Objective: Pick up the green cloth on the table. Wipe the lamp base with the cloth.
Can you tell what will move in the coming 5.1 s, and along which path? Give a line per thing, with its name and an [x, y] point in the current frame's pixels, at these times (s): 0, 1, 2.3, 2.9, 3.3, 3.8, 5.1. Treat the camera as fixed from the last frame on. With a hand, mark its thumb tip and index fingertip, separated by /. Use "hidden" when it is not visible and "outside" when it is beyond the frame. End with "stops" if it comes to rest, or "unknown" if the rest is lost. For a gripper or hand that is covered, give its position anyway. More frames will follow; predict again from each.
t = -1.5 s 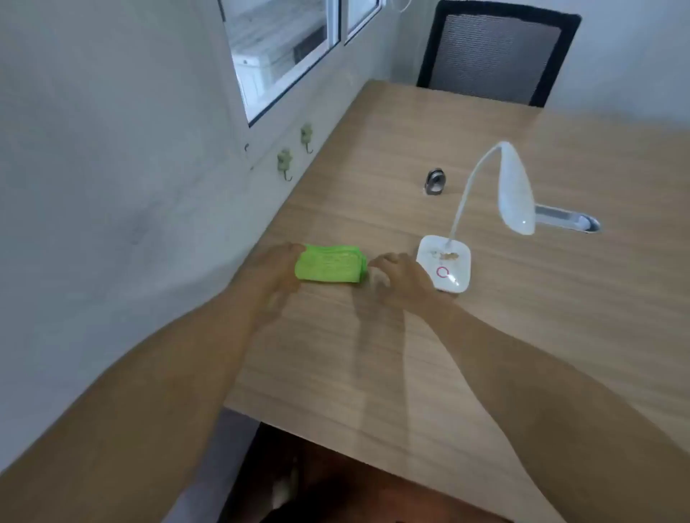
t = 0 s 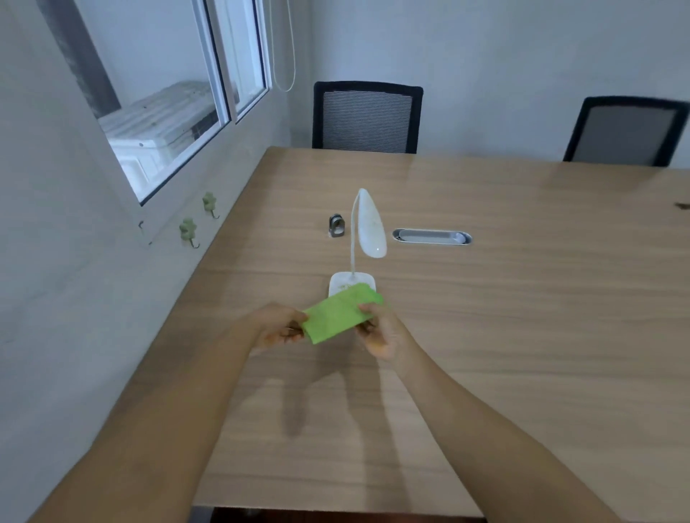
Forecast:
green cloth: [341, 313] [369, 283] [363, 312] [371, 318] [367, 279] [368, 289] [337, 314]
left hand: [305, 320]/[309, 324] [339, 330]/[335, 300] [340, 341]/[336, 299] [340, 340]/[333, 302] [342, 332]/[333, 300] [341, 335]/[333, 301] [314, 304]/[319, 296]
right hand: [355, 308]/[355, 300] [387, 295]/[371, 279] [385, 316]/[362, 307] [393, 315]/[371, 311] [389, 282]/[379, 274] [387, 294]/[367, 286] [363, 325]/[358, 316]

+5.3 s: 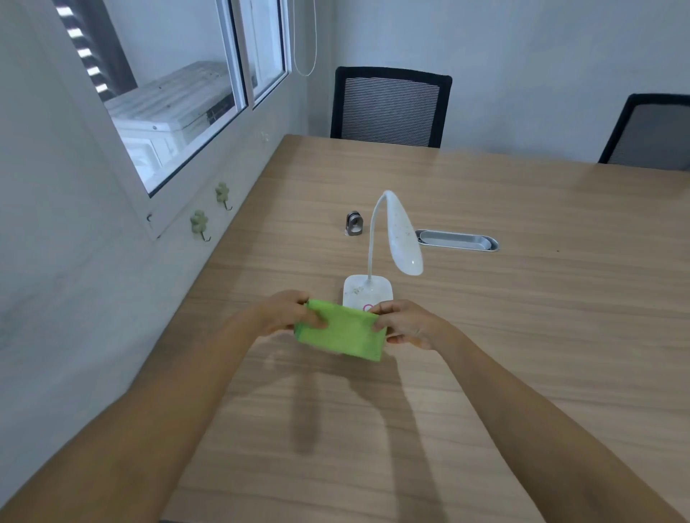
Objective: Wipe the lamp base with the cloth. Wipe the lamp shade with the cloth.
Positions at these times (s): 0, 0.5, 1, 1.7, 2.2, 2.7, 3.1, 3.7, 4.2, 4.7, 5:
green cloth: [342, 330] [330, 269] [351, 298] [348, 318] [353, 314] [346, 311] [329, 280] [336, 163] [389, 216] [384, 182] [404, 238]
left hand: [327, 326]/[323, 317] [308, 285]/[316, 284] [331, 312]/[346, 300] [318, 326]/[335, 322] [319, 327]/[334, 318] [314, 328]/[335, 310] [298, 289]/[311, 278] [310, 183]/[319, 169] [340, 234]/[379, 214] [336, 204]/[359, 180] [358, 256]/[384, 236]
right hand: [374, 331]/[365, 319] [397, 320]/[385, 301] [398, 325]/[383, 309] [397, 324]/[382, 314] [397, 324]/[385, 317] [386, 320]/[382, 306] [394, 285]/[393, 276] [388, 192]/[379, 194] [388, 193]/[378, 201] stops

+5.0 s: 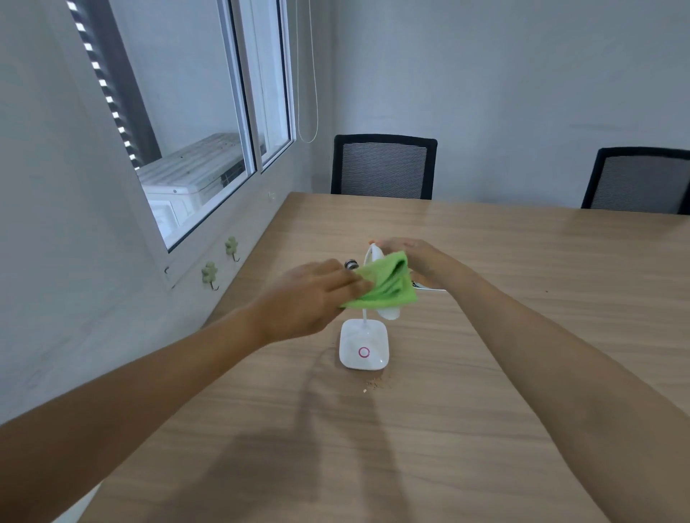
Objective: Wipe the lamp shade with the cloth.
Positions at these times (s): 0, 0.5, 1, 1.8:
green cloth: [384, 283] [383, 262] [382, 257] [294, 365]
left hand: [345, 298]/[367, 281] [342, 275]/[363, 263] [339, 262]/[357, 250] [263, 358]/[271, 356]

